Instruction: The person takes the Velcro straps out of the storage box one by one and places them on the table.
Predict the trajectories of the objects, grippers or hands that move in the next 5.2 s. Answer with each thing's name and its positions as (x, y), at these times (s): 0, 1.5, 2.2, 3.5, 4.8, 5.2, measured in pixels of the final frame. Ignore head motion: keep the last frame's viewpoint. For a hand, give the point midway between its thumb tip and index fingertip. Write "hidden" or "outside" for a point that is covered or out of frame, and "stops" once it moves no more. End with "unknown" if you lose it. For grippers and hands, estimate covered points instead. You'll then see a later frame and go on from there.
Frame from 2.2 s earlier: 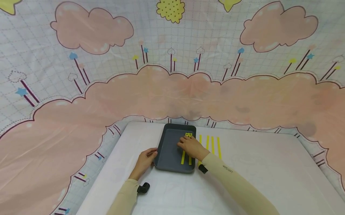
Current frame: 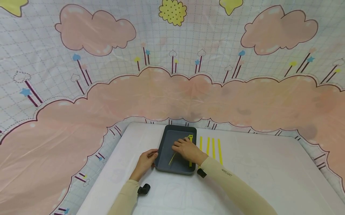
yellow Velcro strap: (176, 151) (185, 144) (193, 142) (208, 145) (224, 149) (227, 150)
right hand: (171, 150) (181, 145) (190, 142) (203, 140) (220, 143) (225, 145)

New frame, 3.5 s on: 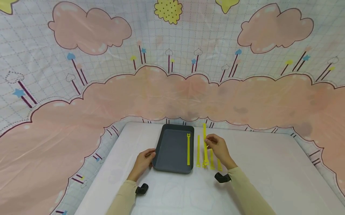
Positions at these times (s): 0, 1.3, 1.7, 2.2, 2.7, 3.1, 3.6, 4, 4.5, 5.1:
yellow Velcro strap: (205, 145) (221, 148) (225, 149) (226, 150) (226, 151) (226, 152) (224, 154) stops
right hand: (201, 139) (218, 143) (222, 144) (223, 145) (223, 147) (222, 147) (223, 147) (223, 146) (220, 143) (216, 142)

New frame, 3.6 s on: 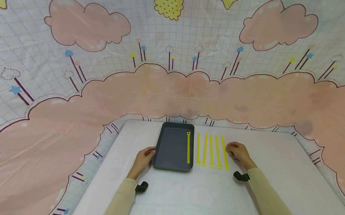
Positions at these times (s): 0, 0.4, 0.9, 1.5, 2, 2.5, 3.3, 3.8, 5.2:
right hand: (223, 146) (223, 145) (221, 142) (216, 141) (208, 142) (197, 147) (186, 151) (182, 151) (180, 147)

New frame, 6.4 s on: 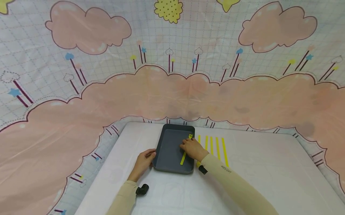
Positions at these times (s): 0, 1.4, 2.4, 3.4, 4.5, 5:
yellow Velcro strap: (186, 150) (186, 150) (185, 153) (181, 150) (187, 144) (191, 140)
right hand: (180, 148) (179, 150) (180, 151) (178, 148) (183, 144) (188, 140)

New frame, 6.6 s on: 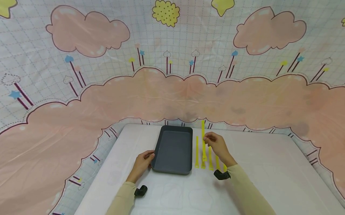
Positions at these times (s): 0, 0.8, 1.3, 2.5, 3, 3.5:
yellow Velcro strap: (204, 142) (214, 144) (222, 147) (231, 151) stops
right hand: (200, 137) (210, 140) (218, 143) (227, 148) (227, 150) (227, 151)

